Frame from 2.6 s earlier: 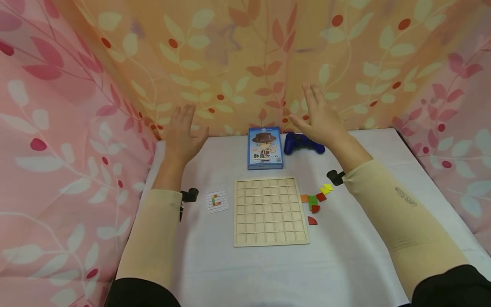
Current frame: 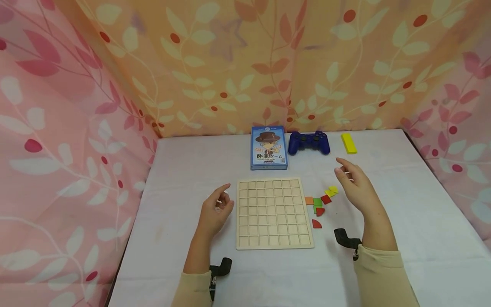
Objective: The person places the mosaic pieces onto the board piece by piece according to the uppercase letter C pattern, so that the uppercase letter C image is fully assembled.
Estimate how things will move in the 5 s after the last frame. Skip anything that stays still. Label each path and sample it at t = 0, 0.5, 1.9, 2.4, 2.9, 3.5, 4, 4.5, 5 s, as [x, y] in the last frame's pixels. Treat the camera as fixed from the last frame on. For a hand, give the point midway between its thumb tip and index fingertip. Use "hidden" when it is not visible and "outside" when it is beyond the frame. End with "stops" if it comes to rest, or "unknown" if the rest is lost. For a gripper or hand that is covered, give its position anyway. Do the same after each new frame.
yellow quarter-circle tile: [330, 194] [330, 194] [329, 194] [330, 193] [333, 194] [337, 184] [334, 175] [320, 166] [304, 164]
left hand: [231, 194] [232, 208] [237, 211] stops
right hand: [337, 163] [337, 176] [330, 195] [330, 195] [332, 195] [335, 185] [331, 176] [317, 167] [300, 166]

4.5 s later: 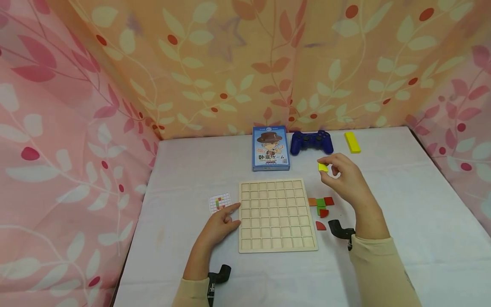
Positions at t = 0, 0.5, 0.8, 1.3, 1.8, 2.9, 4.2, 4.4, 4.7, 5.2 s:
yellow quarter-circle tile: [323, 167] [307, 165] [296, 167] [285, 177] [281, 188] [280, 194] stops
right hand: [320, 168] [303, 167] [293, 169] [281, 179] [278, 190] [279, 194] [302, 178] [310, 177] [319, 179] [326, 189]

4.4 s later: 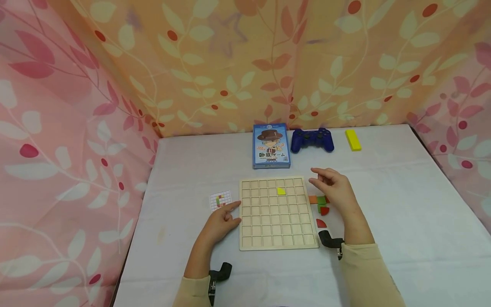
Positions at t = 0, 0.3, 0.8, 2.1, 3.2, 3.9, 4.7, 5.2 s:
red square tile: [328, 200] [328, 200] [328, 200] [331, 195] [325, 174] [304, 162] [277, 173] [273, 183]
right hand: [311, 175] [320, 177] [327, 187] [335, 197] [327, 176] [306, 164] [277, 175] [275, 185]

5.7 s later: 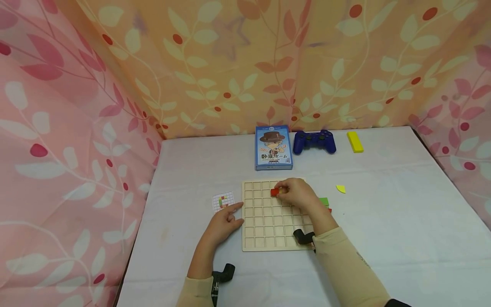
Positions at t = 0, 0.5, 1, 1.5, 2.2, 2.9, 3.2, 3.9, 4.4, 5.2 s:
right hand: [276, 193] [275, 194] [275, 192] [281, 184] [301, 173] [338, 173] [343, 185] [344, 191] [344, 187] [342, 191]

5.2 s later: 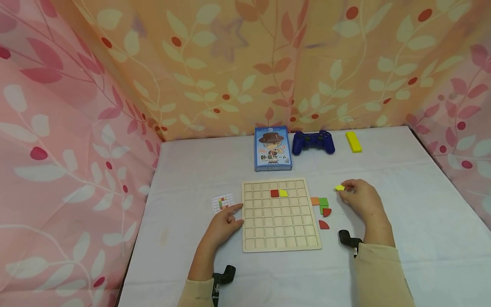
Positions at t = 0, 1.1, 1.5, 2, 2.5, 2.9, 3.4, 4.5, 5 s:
yellow quarter-circle tile: [340, 188] [324, 169] [307, 167] [286, 166] [265, 179] [263, 188] [265, 194] stops
right hand: [342, 191] [327, 170] [308, 168] [287, 168] [265, 182] [264, 190] stops

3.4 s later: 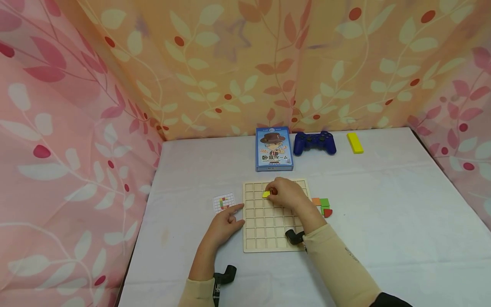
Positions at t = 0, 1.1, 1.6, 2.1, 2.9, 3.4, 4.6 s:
right hand: [266, 196] [268, 195] [267, 193] [273, 180] [303, 172] [326, 179] [327, 201]

